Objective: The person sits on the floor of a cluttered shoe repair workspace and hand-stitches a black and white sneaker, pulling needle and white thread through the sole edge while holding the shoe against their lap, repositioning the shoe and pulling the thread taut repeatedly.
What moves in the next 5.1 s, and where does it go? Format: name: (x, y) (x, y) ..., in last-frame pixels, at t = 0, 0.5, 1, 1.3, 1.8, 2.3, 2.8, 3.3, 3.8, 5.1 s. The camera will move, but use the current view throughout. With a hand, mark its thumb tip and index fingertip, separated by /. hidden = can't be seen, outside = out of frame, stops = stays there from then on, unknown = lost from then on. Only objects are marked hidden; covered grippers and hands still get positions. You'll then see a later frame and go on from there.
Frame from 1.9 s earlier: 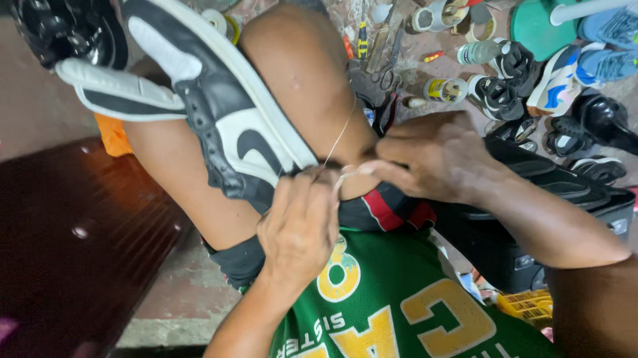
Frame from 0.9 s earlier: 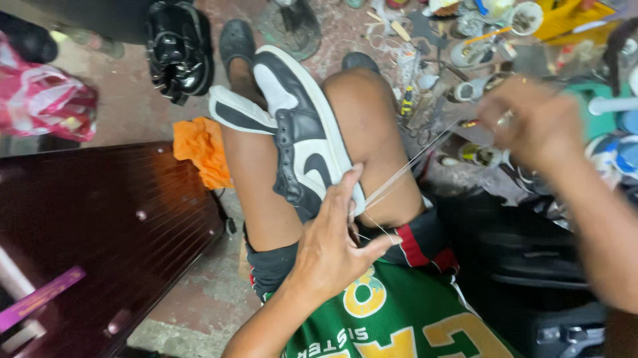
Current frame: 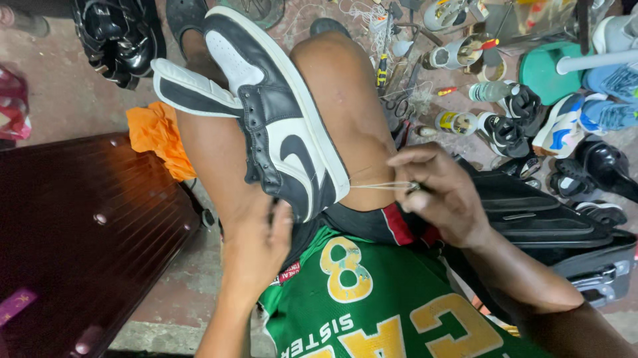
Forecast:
black and white sneaker: (276, 114) (273, 114) (275, 117) (276, 117) (272, 119) (261, 109) (277, 117) (271, 119) (276, 116) (301, 115)
stitching awl: (414, 186) (351, 191) (387, 202) (373, 192) (367, 180) (342, 166) (352, 181) (361, 195) hidden (394, 167)
white thread: (374, 186) (220, 217) (230, 179) (232, 180) (249, 182) (231, 172) (377, 162) (377, 162) (377, 162) (252, 229)
left hand: (279, 201)/(280, 195) (153, 222)/(147, 261) (292, 201)/(292, 199) (292, 206)/(282, 212) (301, 211)/(300, 202) (299, 195)/(297, 194) (301, 215)/(300, 195) (313, 204)/(307, 196) (312, 196)/(306, 194) (214, 249)/(233, 247)
right hand: (403, 197)/(390, 162) (317, 210)/(332, 166) (378, 225)/(364, 151) (355, 204)/(367, 184) (350, 184)/(359, 194) (315, 160)/(330, 169) (429, 150)/(412, 147) (370, 201)/(355, 185) (340, 194)/(340, 186) (377, 174)/(378, 169)

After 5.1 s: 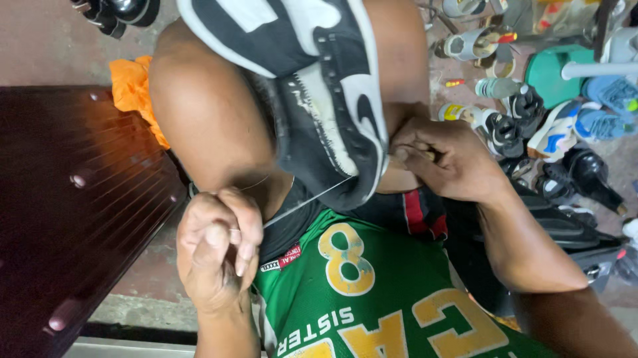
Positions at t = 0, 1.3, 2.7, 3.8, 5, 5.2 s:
black and white sneaker: (324, 85) (297, 89) (304, 84) (286, 81) stops
stitching awl: (419, 152) (433, 139) (393, 205) hidden (368, 172) (368, 173)
white thread: (304, 203) (400, 147) (424, 184) (405, 143) (287, 190) (241, 198)
left hand: (227, 224)/(247, 223) (305, 181)/(312, 173) (373, 208)/(354, 131) (373, 208)/(327, 118) (242, 196)/(215, 225) (156, 190)/(142, 223)
right hand: (398, 158)/(401, 152) (404, 151)/(444, 138) (392, 211)/(389, 206) (513, 89)/(514, 73) (330, 200)/(352, 141) (332, 199)/(351, 144)

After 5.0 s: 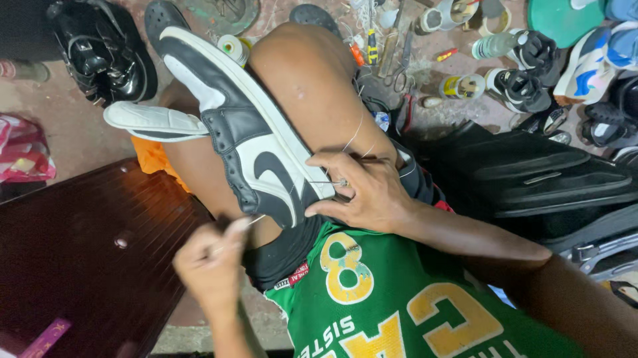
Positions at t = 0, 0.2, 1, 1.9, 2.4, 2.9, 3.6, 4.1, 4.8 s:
black and white sneaker: (244, 129) (244, 126) (252, 129) (241, 126) (249, 127) (246, 139) (252, 139) (264, 132) (262, 134)
stitching awl: (339, 182) (341, 183) (363, 182) (328, 169) (344, 182) (360, 196) (361, 184) (361, 177) (363, 164)
white thread: (255, 221) (219, 237) (360, 139) (329, 124) (356, 158) (356, 158) (356, 158) (224, 231) (241, 250)
left hand: (240, 228)/(221, 259) (169, 240)/(163, 270) (283, 209)/(280, 210) (290, 203)/(290, 195) (301, 215)/(294, 205) (294, 208)/(290, 197) (302, 205)/(299, 204) (173, 251)/(182, 260) (225, 255)/(244, 259)
right hand: (311, 216)/(315, 158) (314, 215)/(316, 161) (353, 193)/(362, 183) (299, 163)/(316, 174) (424, 124)/(410, 113) (355, 196)/(334, 182) (352, 209)/(328, 185) (343, 181)/(349, 173) (352, 170)/(344, 167)

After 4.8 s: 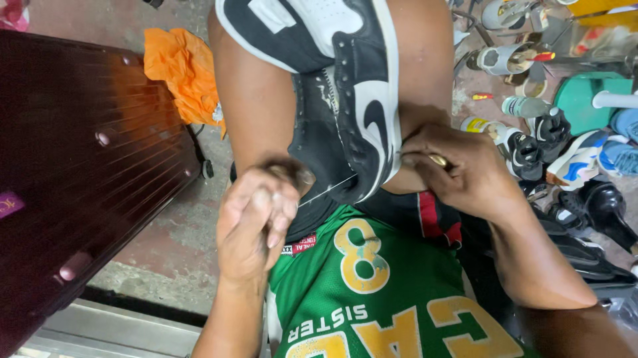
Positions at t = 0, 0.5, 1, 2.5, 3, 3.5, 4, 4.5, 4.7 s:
black and white sneaker: (339, 85) (345, 80) (347, 80) (363, 72) (359, 70) (356, 71) (366, 71) (370, 76) (343, 81)
stitching awl: (431, 157) (399, 159) (403, 157) (475, 190) (475, 185) (472, 183) (469, 181) (466, 179) (452, 183)
white thread: (324, 191) hidden hidden (480, 124) (475, 132) (438, 185) (467, 131) (436, 166) (432, 165)
left hand: (269, 193)/(283, 206) (335, 173)/(338, 164) (339, 176)/(336, 174) (415, 190)/(436, 132) (398, 188)/(429, 144) (416, 209)/(393, 126) (433, 211)/(401, 115) (326, 178)/(325, 161) (321, 181)/(324, 174)
right hand: (415, 160)/(409, 153) (402, 168)/(405, 159) (406, 165)/(424, 162) (438, 203)/(444, 198) (437, 200)/(447, 192) (418, 169)/(418, 163) unknown

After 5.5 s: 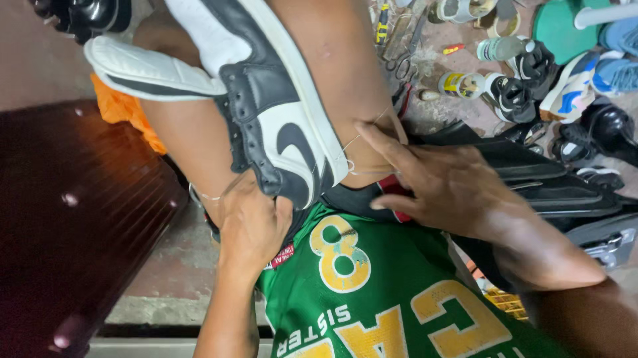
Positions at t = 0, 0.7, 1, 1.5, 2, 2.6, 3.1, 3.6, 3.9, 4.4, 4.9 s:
black and white sneaker: (267, 92) (268, 96) (249, 80) (267, 91) (271, 96) (273, 95) (274, 94) (274, 94) (296, 93) (331, 99) (289, 139)
stitching awl: (384, 173) (348, 149) (330, 137) (352, 144) (355, 168) (347, 113) (363, 110) (440, 104) hidden hidden hidden
white thread: (351, 159) (220, 195) (362, 81) (375, 97) (220, 203) (188, 195) (243, 187) (203, 232) stops
left hand: (287, 188)/(286, 177) (288, 196)/(290, 178) (297, 179)/(297, 160) (290, 185)/(290, 179) (281, 193)/(260, 212) (273, 188)/(245, 213) (252, 200)/(241, 215) (310, 228)/(285, 209) (365, 248)/(369, 223) (262, 239)/(250, 238) (319, 243)/(287, 188)
right hand: (369, 204)/(363, 115) (376, 150)/(384, 164) (305, 125)/(319, 137) (323, 134)/(333, 146) (325, 160)/(337, 166) (339, 146)/(353, 163) (370, 129)/(374, 151) (411, 120)/(405, 118) (364, 156)/(382, 127) (396, 146)/(409, 127) (392, 177)/(394, 158)

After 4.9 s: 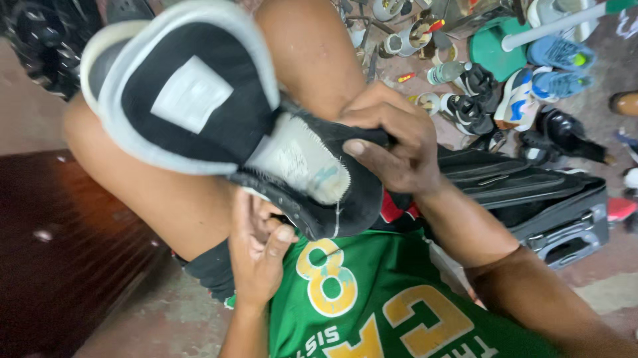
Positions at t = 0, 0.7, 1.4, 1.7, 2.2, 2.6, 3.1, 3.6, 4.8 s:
black and white sneaker: (254, 139) (248, 242) (229, 224) (253, 131) (247, 127) (242, 136) (239, 139) (255, 138) (274, 130)
stitching awl: hidden hidden (349, 118) (349, 136) (349, 161) (349, 176) (329, 186) (324, 170) (355, 167)
white thread: (337, 214) (337, 214) (337, 214) (337, 214) (340, 142) (337, 140) (337, 140) (337, 140) (344, 139)
left hand: (290, 228)/(256, 183) (298, 271)/(293, 262) (263, 250)/(254, 245) (318, 239)/(276, 213) (306, 207)/(288, 193) (293, 207)/(282, 193) (291, 210)/(283, 194) (305, 201)/(298, 195) (274, 200)/(283, 191)
right hand: (343, 145)/(343, 127) (321, 187)/(303, 178) (317, 156)/(305, 148) (299, 150)/(300, 125) (369, 125)/(354, 115) (354, 181)/(342, 168) (348, 195)/(327, 178) (344, 196)/(328, 177) (350, 172)/(343, 167)

